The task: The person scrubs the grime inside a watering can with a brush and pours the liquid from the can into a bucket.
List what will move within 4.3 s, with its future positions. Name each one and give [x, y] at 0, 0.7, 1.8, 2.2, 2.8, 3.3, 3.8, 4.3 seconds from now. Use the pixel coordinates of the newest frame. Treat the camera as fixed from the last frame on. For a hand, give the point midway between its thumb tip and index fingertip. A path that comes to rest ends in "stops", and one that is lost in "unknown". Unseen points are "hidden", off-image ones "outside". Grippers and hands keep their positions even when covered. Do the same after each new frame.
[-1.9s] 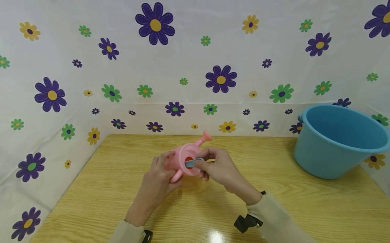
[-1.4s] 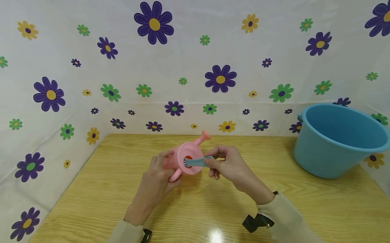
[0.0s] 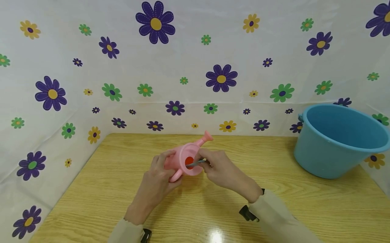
right hand: [190, 162] [193, 163] [196, 164] [195, 169] [199, 166] [200, 163] [196, 164] [193, 164]

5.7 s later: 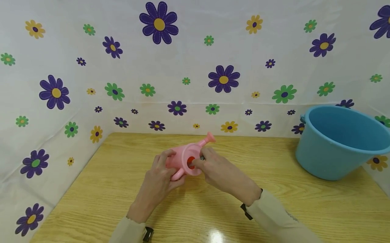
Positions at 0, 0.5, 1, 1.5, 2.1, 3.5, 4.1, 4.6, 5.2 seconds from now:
right hand: [194, 165] [196, 164] [198, 164] [198, 162] [198, 162] [200, 160] [205, 163] [202, 161] [195, 159]

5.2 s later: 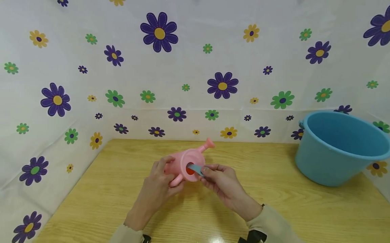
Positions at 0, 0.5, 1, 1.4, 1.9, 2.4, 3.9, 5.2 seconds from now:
right hand: [195, 165] [192, 165] [200, 165] [203, 166] [204, 167] [202, 165] [189, 166] [199, 168]

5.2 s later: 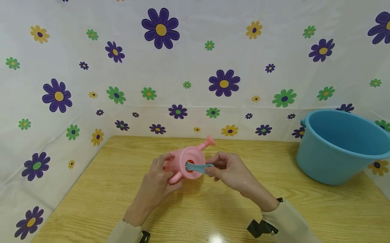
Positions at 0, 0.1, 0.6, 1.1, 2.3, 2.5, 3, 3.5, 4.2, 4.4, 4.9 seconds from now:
right hand: [199, 166] [199, 166] [198, 164] [192, 163] [195, 166] [196, 167] [198, 167] [192, 167] [192, 165] [195, 165] [201, 165]

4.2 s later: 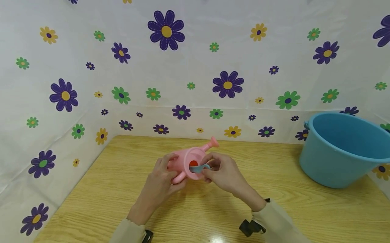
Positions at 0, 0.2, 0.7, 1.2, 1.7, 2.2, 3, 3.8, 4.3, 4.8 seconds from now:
small blue brush: [199, 169] [200, 169] [204, 168] [204, 168] [200, 166] [198, 166] [203, 166] [207, 165] [203, 166] [200, 167]
right hand: [195, 166] [198, 165] [204, 165] [204, 166] [198, 164] [194, 163] [202, 163] [208, 163] [200, 165] [195, 165]

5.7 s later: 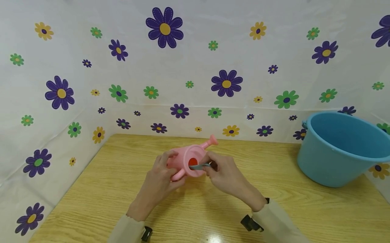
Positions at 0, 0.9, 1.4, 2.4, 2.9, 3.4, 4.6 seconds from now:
right hand: [195, 165] [202, 161] [199, 163] [196, 166] stops

